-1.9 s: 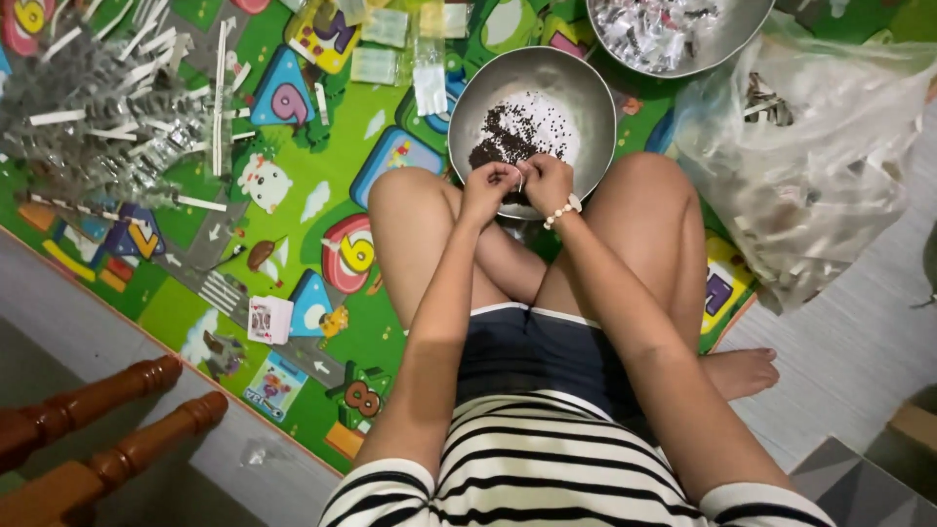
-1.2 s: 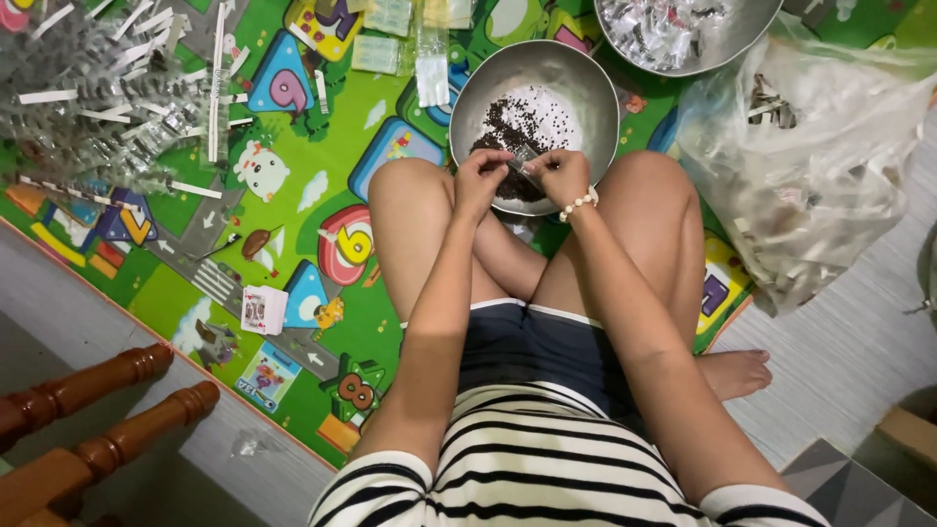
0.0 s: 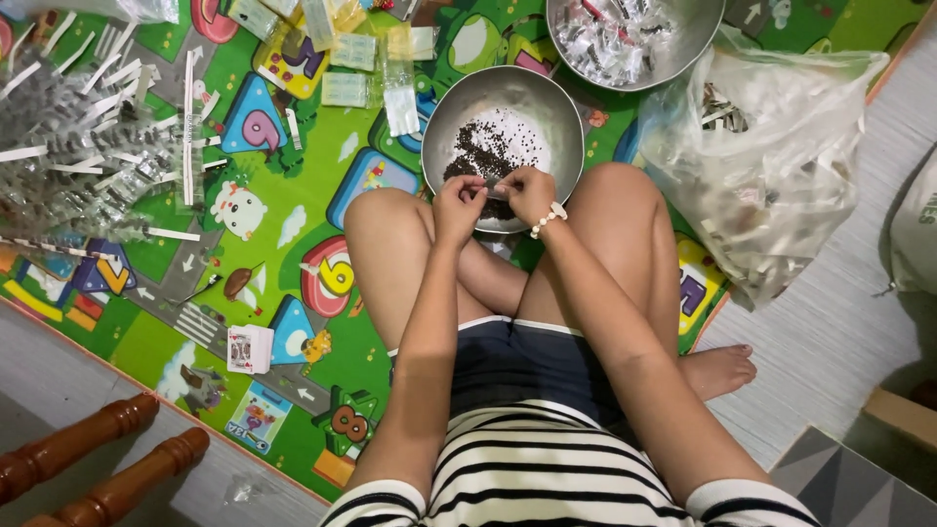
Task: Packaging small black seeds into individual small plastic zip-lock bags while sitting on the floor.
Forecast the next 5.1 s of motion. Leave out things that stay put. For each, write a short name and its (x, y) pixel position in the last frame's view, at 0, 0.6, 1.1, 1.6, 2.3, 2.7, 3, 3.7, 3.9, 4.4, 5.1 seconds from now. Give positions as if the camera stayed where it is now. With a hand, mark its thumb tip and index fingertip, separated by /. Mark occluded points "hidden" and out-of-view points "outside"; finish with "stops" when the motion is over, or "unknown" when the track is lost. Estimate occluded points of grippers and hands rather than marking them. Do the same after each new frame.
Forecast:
small clear zip-lock bag: (495, 190) (498, 195) (497, 188) (492, 191) (530, 173) (524, 176) (513, 174) (505, 169) (503, 170) (502, 180) (490, 179)
left hand: (486, 193)/(484, 185) (499, 197)/(493, 191) (483, 185)/(492, 179) (490, 193)/(491, 175) (514, 220)/(500, 181) (505, 218)/(503, 218) (480, 175)/(483, 171) (488, 156)/(502, 148) (485, 149)/(493, 133) (505, 167)/(505, 167) (487, 156)/(490, 157)
right hand: (497, 188)/(502, 185) (498, 195)/(499, 190) (507, 168)/(504, 170) (504, 206)/(484, 164) (511, 179)/(528, 154) (507, 178)/(520, 155) (503, 187)/(515, 157) (502, 188)/(507, 156) (510, 174)/(505, 156) (503, 181)/(491, 181) (506, 174)/(492, 173)

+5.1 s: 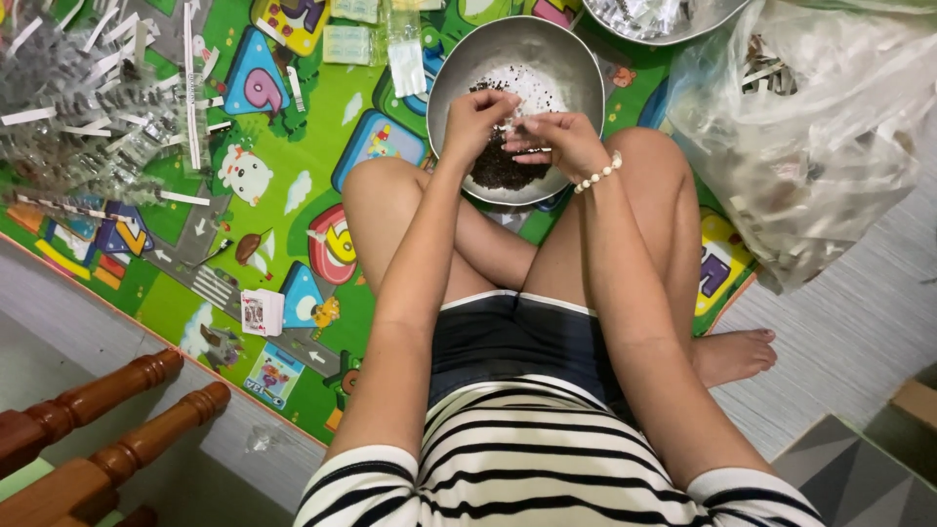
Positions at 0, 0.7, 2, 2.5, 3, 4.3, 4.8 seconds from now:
small clear zip-lock bag: (514, 129) (507, 145) (504, 158) (504, 145) (520, 154) (563, 227) (569, 221)
left hand: (512, 102)/(515, 103) (499, 123)/(500, 124) (514, 122)/(510, 125) (514, 110)/(510, 110) (537, 125)/(534, 120) (546, 229)/(550, 226) (554, 219)/(554, 211)
right hand: (532, 124)/(517, 122) (513, 138)/(512, 143) (507, 146)/(507, 151) (504, 148)/(506, 139) (514, 156)/(513, 154) (590, 214)/(581, 212) (585, 221)/(585, 216)

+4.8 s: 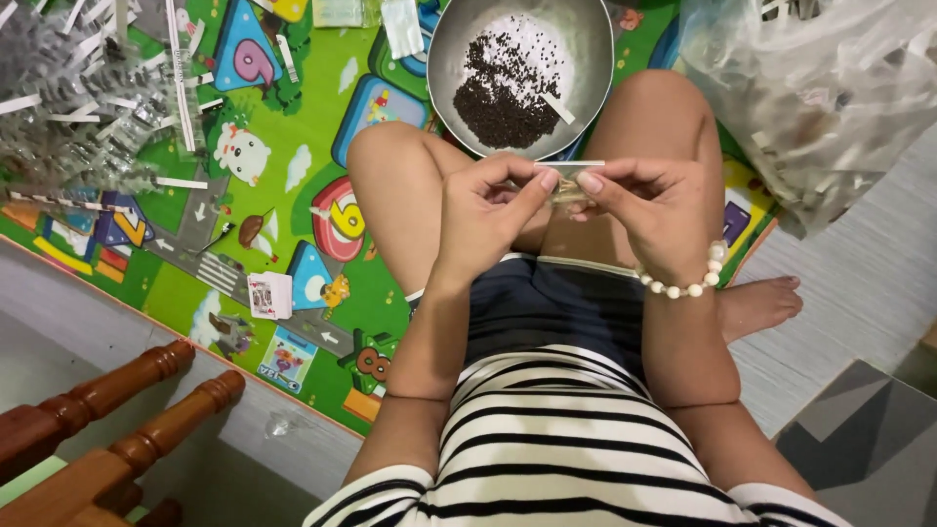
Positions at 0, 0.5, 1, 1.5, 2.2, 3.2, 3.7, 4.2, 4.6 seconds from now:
small clear zip-lock bag: (568, 181) (570, 182) (565, 188) (573, 185) (580, 205) (593, 210) (586, 212) (575, 221) (527, 206)
left hand: (552, 181)/(552, 171) (551, 179)/(553, 173) (563, 182)/(560, 167) (566, 179)/(567, 174) (577, 193)/(576, 196) (576, 206)/(579, 197) (574, 204)/(569, 202) (569, 220)/(571, 215) (508, 216)/(519, 207)
right hand: (586, 180)/(585, 174) (586, 181)/(586, 175) (577, 191)/(579, 186) (578, 187)/(583, 164) (586, 200)/(584, 191) (610, 202)/(605, 205) (597, 211)/(595, 209) (580, 225)/(584, 212) (622, 195)/(627, 193)

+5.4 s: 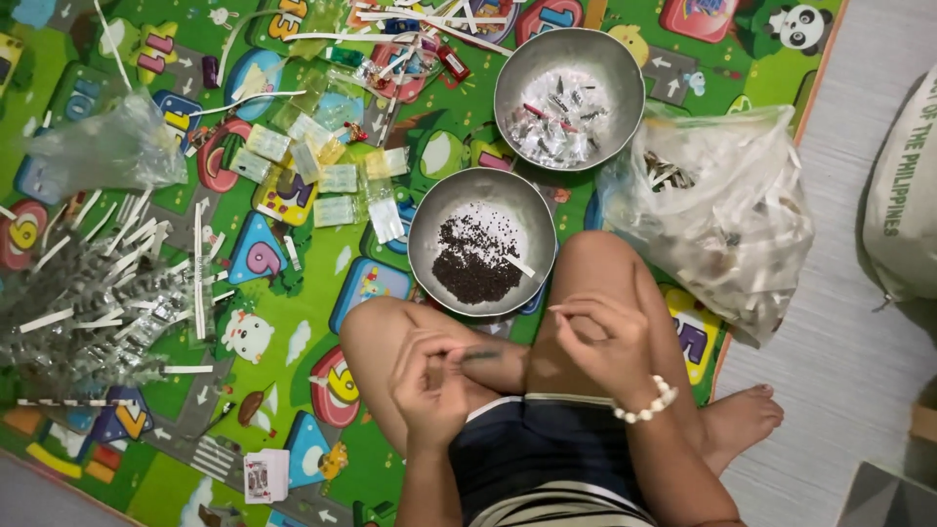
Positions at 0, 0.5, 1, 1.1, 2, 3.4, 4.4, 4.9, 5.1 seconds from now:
small clear zip-lock bag: (477, 357) (511, 347) (507, 350) (503, 349) (511, 353) (491, 255) hidden hidden hidden
left hand: (463, 354)/(460, 350) (506, 348)/(503, 337) (498, 350)/(494, 345) (487, 345)/(485, 339) (507, 356)/(501, 351) (476, 251)/(473, 253) (383, 261)/(386, 264) (490, 297)/(484, 292) (486, 300)/(481, 297)
right hand: (559, 321)/(558, 312) (526, 351)/(521, 343) (524, 356)/(517, 348) (527, 353)/(519, 345) (522, 357)/(518, 344) (577, 299)/(576, 283) (576, 299)/(570, 293) (479, 298)/(478, 290) (497, 272)/(497, 269)

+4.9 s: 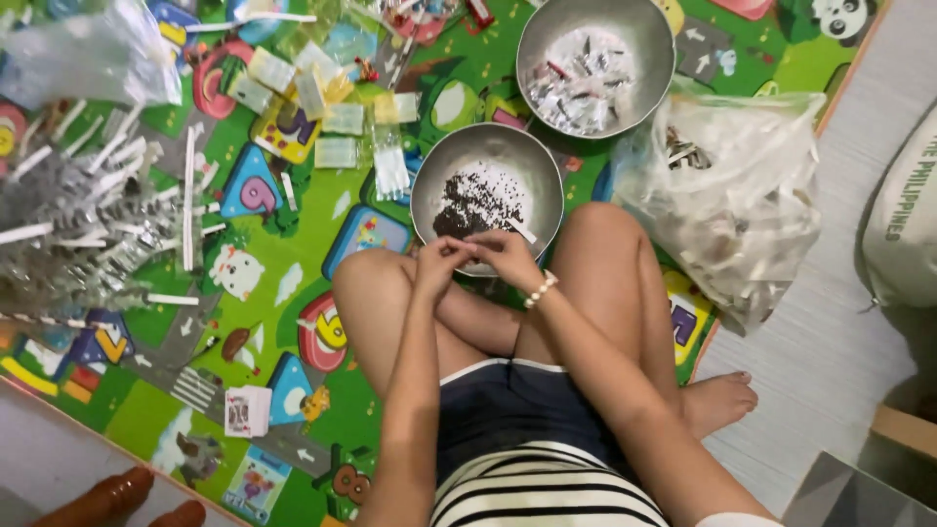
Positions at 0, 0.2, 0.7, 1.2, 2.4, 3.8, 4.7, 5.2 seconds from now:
small clear zip-lock bag: (471, 253) (481, 246) (472, 244) (468, 245) (469, 243) (466, 240) (467, 234) (465, 242)
left hand: (477, 249)/(472, 244) (473, 251)/(469, 249) (464, 238)/(466, 238) (471, 245)/(469, 243) (461, 248)/(460, 245) (459, 241)/(460, 229) (459, 239)/(465, 223) (465, 252)/(463, 244)
right hand: (468, 247)/(467, 240) (487, 225)/(486, 223) (479, 226)/(474, 232) (469, 234)/(473, 248) (476, 240)/(478, 241) (471, 232)/(470, 231) (467, 245)/(461, 201) (465, 254)/(462, 233)

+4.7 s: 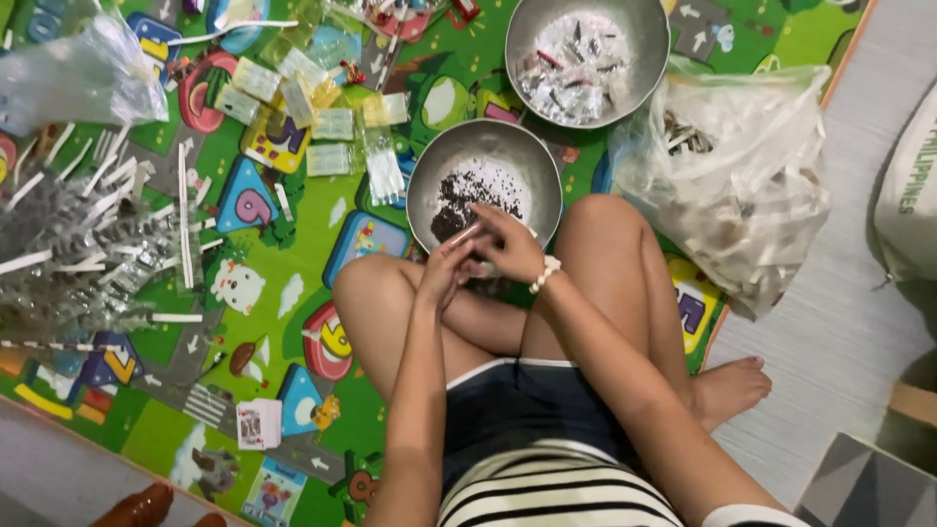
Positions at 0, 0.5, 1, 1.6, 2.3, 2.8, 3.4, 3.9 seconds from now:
small clear zip-lock bag: (477, 237) (476, 244) (512, 211) (508, 213) (495, 231) (497, 234) (478, 250) (482, 242)
left hand: (470, 242)/(475, 225) (476, 254)/(474, 246) (484, 277)/(484, 246) (485, 255)/(486, 254) (479, 216)/(479, 208) (500, 242)/(494, 218) (484, 235)/(477, 234) (480, 228)/(476, 232)
right hand: (478, 248)/(469, 204) (476, 258)/(472, 236) (513, 221)/(518, 195) (506, 223)/(506, 203) (492, 246)/(495, 221) (483, 243)/(492, 222) (475, 255)/(471, 262) (484, 245)/(474, 253)

